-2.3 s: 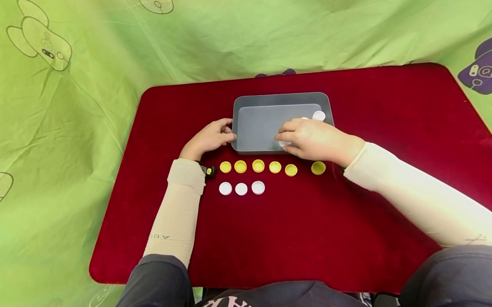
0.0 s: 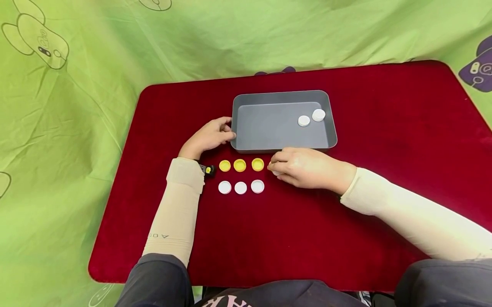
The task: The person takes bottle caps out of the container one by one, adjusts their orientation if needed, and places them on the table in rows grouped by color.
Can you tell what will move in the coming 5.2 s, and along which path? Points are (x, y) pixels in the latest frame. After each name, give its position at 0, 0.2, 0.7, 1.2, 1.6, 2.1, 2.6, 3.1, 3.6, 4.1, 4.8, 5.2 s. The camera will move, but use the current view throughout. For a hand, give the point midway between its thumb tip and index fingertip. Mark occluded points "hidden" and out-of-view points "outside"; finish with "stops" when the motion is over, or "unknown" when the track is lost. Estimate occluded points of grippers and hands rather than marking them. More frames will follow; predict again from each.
white bottle cap: (277, 172) (277, 176) (275, 182) (278, 185) stops
right hand: (279, 173) (278, 177) (278, 182) (280, 186) (278, 188) (277, 191) (277, 191) (277, 193) (278, 189) (281, 179) (284, 161) (286, 154)

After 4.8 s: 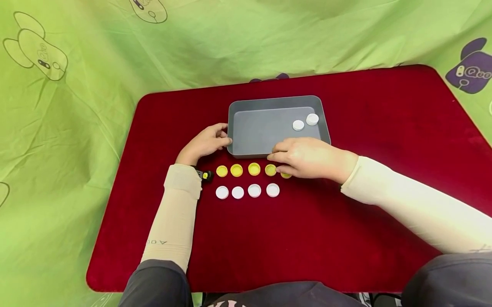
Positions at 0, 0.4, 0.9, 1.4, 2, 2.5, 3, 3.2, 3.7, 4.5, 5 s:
right hand: (279, 164) (281, 157) (285, 146) (289, 140) (292, 135) (294, 131) (296, 128) (297, 128) stops

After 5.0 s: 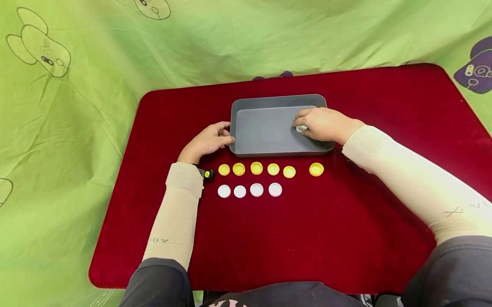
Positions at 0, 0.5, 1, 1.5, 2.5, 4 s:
white bottle cap: (301, 128) (301, 128) (301, 128) (303, 128) (304, 134) (297, 154)
right hand: (304, 129) (304, 128) (305, 129) (306, 129) (308, 134) (301, 153)

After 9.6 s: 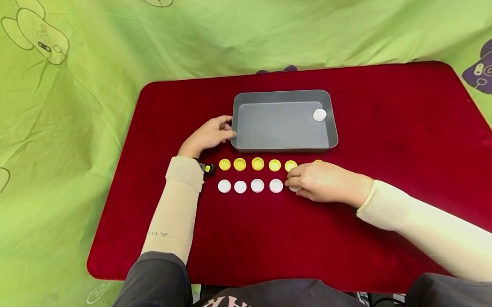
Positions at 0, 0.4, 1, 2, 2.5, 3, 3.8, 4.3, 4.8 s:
right hand: (298, 190) (299, 190) (302, 187) (300, 175) (301, 167) (304, 158) (310, 139) (312, 133) (316, 125)

